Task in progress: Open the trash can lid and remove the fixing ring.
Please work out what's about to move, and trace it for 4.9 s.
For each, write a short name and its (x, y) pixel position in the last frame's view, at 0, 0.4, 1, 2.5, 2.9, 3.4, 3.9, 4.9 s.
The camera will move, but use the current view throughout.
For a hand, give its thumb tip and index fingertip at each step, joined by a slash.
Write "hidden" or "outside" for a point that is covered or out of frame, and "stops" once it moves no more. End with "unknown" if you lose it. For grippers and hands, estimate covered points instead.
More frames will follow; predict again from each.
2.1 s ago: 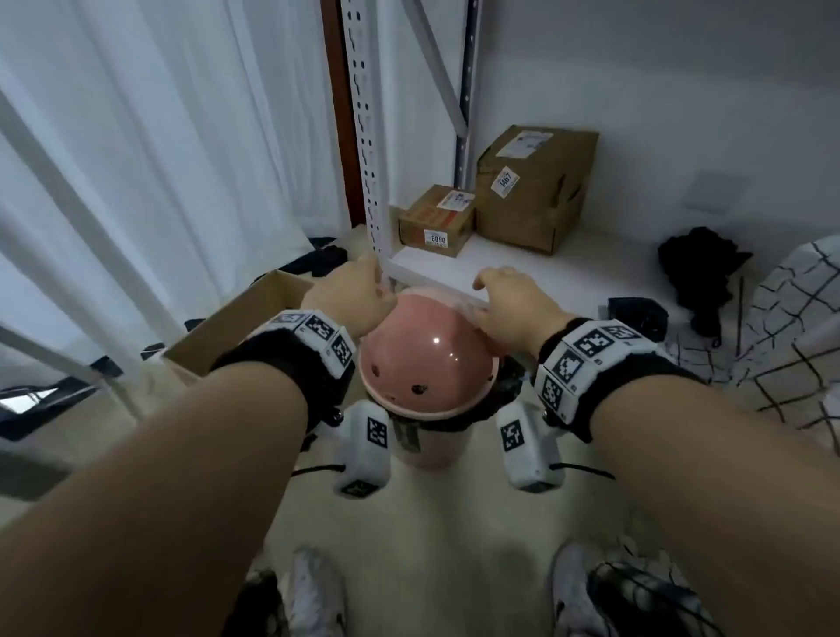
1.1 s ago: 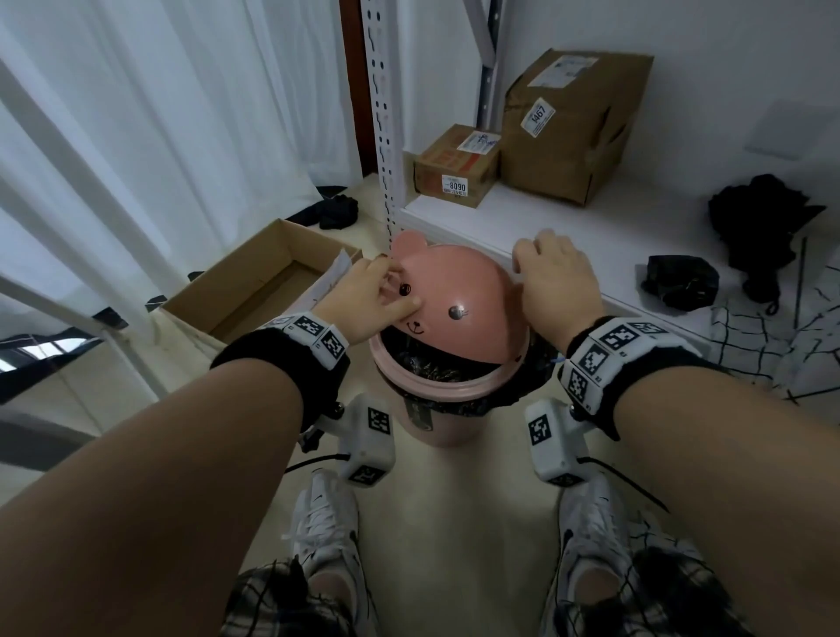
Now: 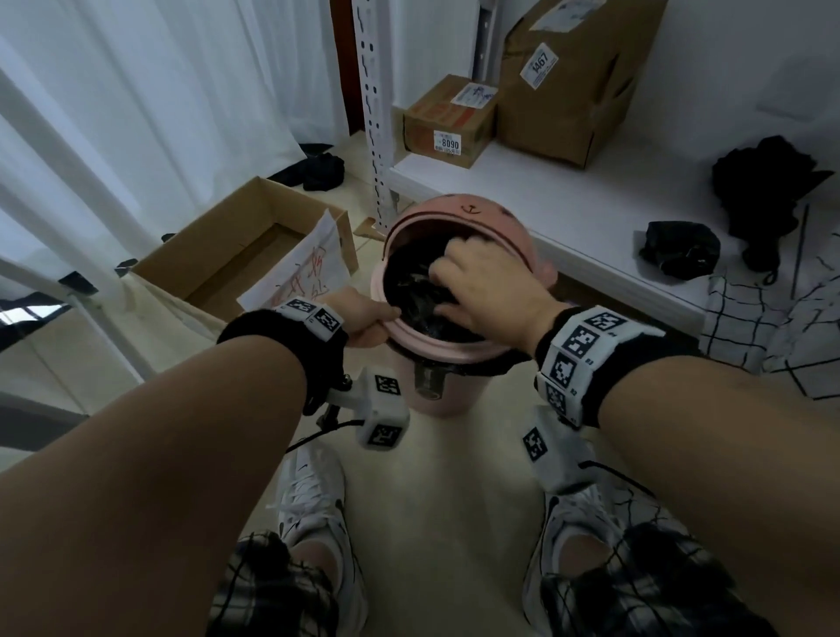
pink domed trash can lid with ring: (453, 263) (484, 239) (469, 239) (441, 258) (444, 261) (444, 267) (452, 269) (459, 256)
pink trash can body: (444, 385) (449, 362) (451, 375) (422, 411) (421, 412) (420, 418) (423, 419) (431, 410)
left hand: (399, 314)/(384, 324) (421, 276)/(418, 295) (419, 270)/(412, 292) (408, 352)/(396, 323) (384, 343)/(387, 315) (382, 349)/(382, 329) (398, 349)/(394, 330) (405, 333)/(409, 306)
right hand: (442, 310)/(440, 272) (453, 318)/(457, 297) (442, 303)/(451, 287) (425, 361)/(440, 334) (430, 363)/(446, 344) (425, 377)/(446, 355) (436, 381)/(462, 359) (427, 353)/(452, 330)

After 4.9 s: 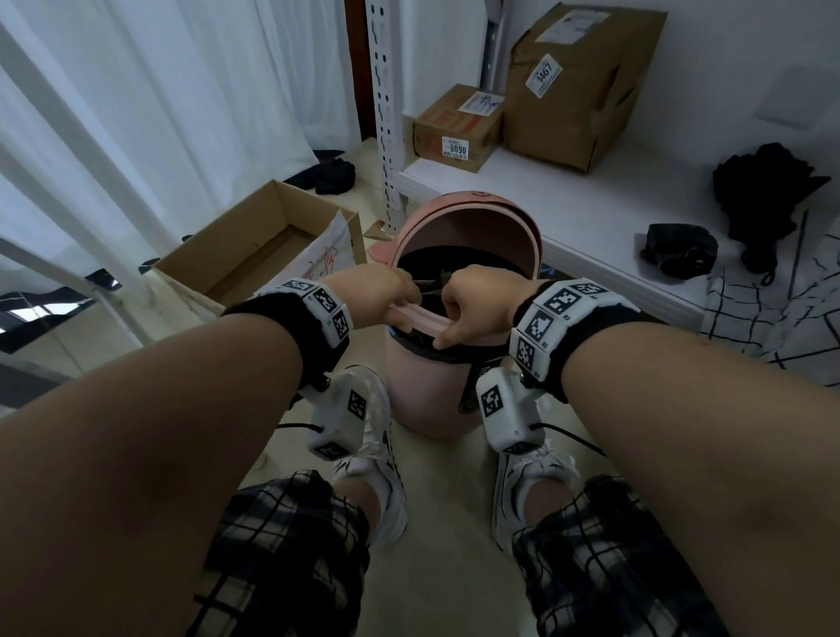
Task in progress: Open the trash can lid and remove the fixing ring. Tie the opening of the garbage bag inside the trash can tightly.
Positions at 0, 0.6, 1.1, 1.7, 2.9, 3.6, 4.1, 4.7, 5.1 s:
pink domed trash can lid with ring: (465, 252) (471, 260) (448, 232) (492, 165) (564, 195) stops
pink trash can body: (437, 390) (435, 406) (437, 416) (437, 416) (465, 374) (468, 346) (454, 380) (441, 400) (441, 400)
black garbage bag with blue drawstring: (440, 276) (440, 276) (440, 276) (440, 276) (464, 340) (469, 315) (456, 308) (448, 309) (436, 307)
left hand: (413, 324)/(417, 300) (423, 340)/(420, 314) (416, 295)/(396, 281) (400, 234)/(380, 236) (400, 271)/(402, 271) (423, 249)/(413, 250) (379, 295)/(378, 309) (374, 286)/(383, 312) (370, 259)/(377, 269)
right hand: (433, 343)/(457, 322) (437, 358)/(460, 338) (448, 292)/(452, 271) (489, 262)/(501, 242) (545, 251)/(549, 251) (554, 249)/(552, 229) (488, 288)/(506, 267) (459, 327)/(457, 285) (432, 292)/(428, 274)

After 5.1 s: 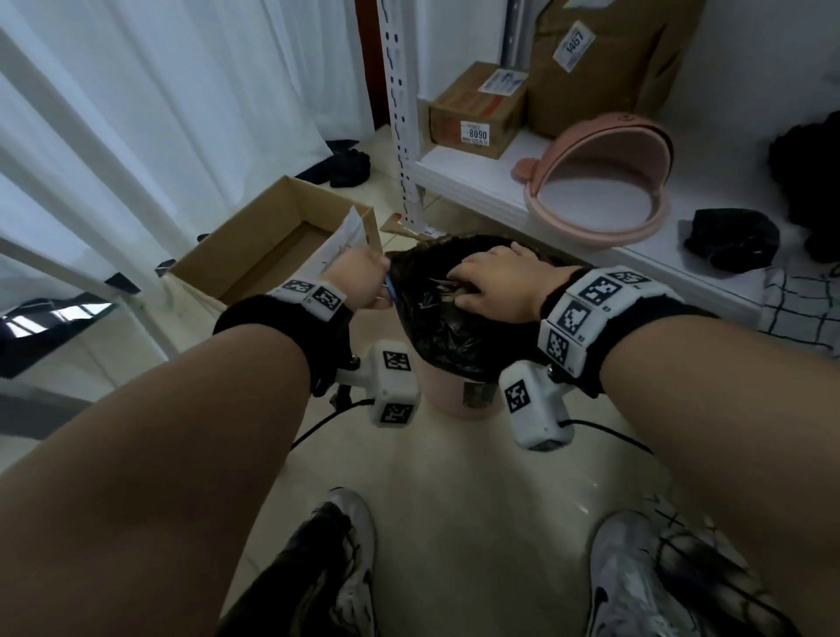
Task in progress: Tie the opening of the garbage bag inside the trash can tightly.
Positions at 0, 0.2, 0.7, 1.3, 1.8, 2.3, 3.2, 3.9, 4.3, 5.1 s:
black garbage bag with blue drawstring: (457, 313) (459, 314) (466, 312) (424, 323) (450, 331) (464, 319) (489, 317) (483, 316) (485, 317) (477, 305)
left hand: (384, 261)/(391, 272) (397, 253)/(401, 266) (412, 229)/(416, 241) (373, 251)/(375, 271) (450, 272)/(442, 253) (399, 240)/(385, 232) (498, 301)/(485, 269) (488, 357)/(470, 319) (466, 264)/(456, 263) (395, 222)/(370, 235)
right hand: (452, 296)/(447, 275) (462, 311)/(461, 295) (485, 284)/(471, 252) (412, 275)/(416, 268) (450, 259)/(449, 256) (506, 235)/(505, 231) (573, 233)/(584, 216) (523, 311)/(524, 304) (515, 310)/(504, 285) (525, 252)/(539, 219)

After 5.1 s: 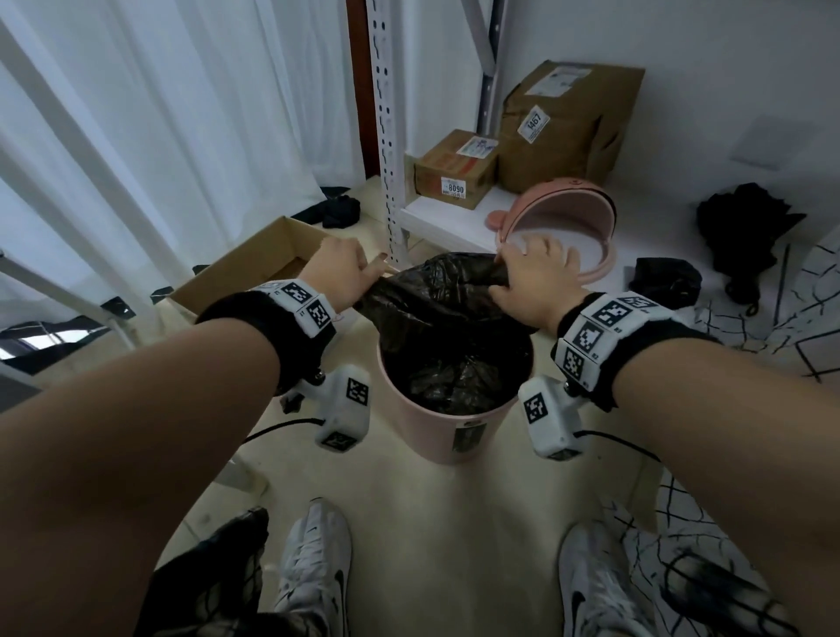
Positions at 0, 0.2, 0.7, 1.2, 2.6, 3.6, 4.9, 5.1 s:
black garbage bag with blue drawstring: (450, 328) (449, 330) (444, 330) (450, 352) (451, 330) (427, 344) (473, 324) (481, 322)
left hand: (383, 258)/(361, 268) (387, 271)/(343, 278) (370, 294)/(342, 295) (368, 308)/(351, 321) (402, 196)/(407, 189) (367, 200)/(373, 196) (514, 271)/(505, 250) (521, 254)/(511, 266)
right hand: (490, 286)/(502, 259) (500, 306)/(513, 275) (502, 287)/(502, 286) (532, 283)/(538, 284) (507, 188)/(493, 186) (422, 317)/(429, 300) (517, 224)/(515, 215) (518, 219)/(513, 212)

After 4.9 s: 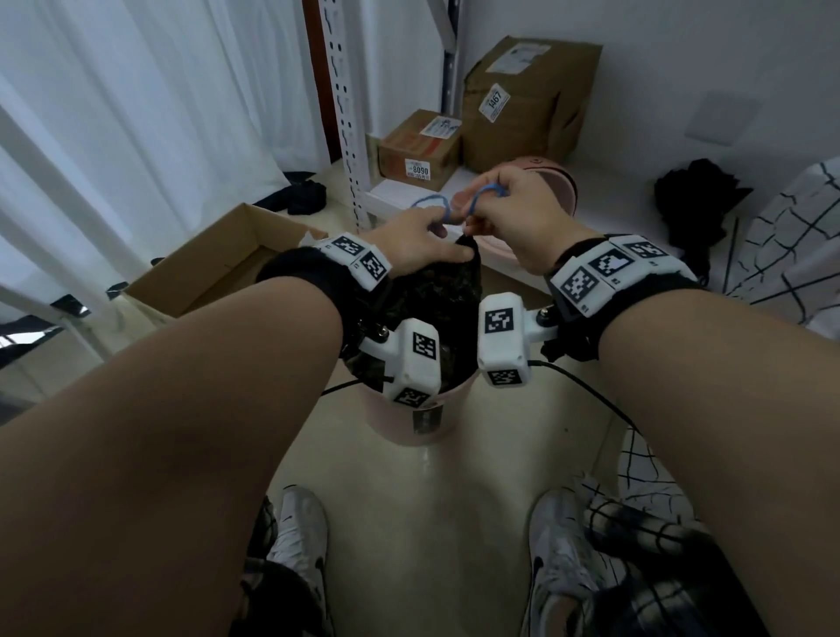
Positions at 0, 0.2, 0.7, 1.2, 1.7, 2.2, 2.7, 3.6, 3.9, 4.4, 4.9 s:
black garbage bag with blue drawstring: (433, 305) (441, 302) (431, 311) (408, 306) (414, 320) (405, 336) (407, 351) (407, 342) (412, 341) (409, 322) (422, 318)
left hand: (471, 250)/(463, 230) (478, 234)/(468, 245) (436, 236)/(427, 246) (383, 231)/(380, 243) (382, 194)/(386, 212) (321, 195)/(328, 199) (383, 314)/(392, 302) (379, 221)/(370, 246) (382, 232)/(372, 238) (406, 251)/(400, 278) (380, 229)/(387, 253)
right hand: (472, 203)/(469, 194) (472, 198)/(467, 191) (448, 247)/(483, 206) (407, 272)/(410, 282) (355, 299)/(354, 286) (404, 301)/(401, 295) (414, 351)/(407, 323) (398, 272)/(402, 291) (406, 267)/(409, 297) (399, 255)/(399, 275) (436, 232)/(420, 252)

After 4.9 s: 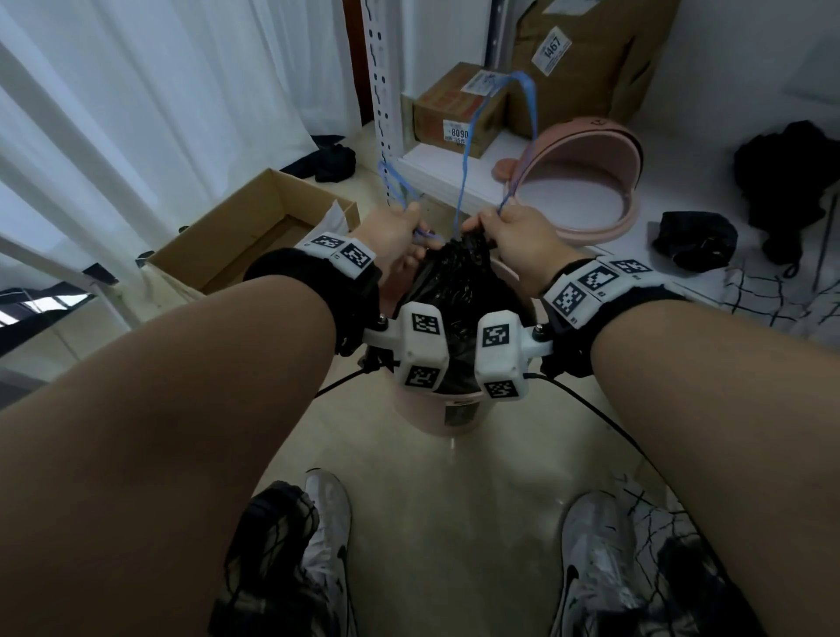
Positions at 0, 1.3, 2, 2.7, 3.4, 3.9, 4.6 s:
black garbage bag with blue drawstring: (459, 305) (449, 301) (452, 300) (452, 316) (456, 316) (458, 318) (470, 318)
left hand: (416, 201)/(424, 229) (423, 163)/(432, 192) (467, 164)/(476, 183) (383, 133)/(398, 158) (451, 227)/(435, 241) (451, 253)/(459, 247) (476, 239)/(472, 240)
right hand: (480, 206)/(462, 229) (460, 239)/(458, 242) (435, 204)/(429, 220) (472, 191)/(454, 229) (448, 217)/(449, 237) (463, 224)/(455, 232) (489, 220)/(488, 218)

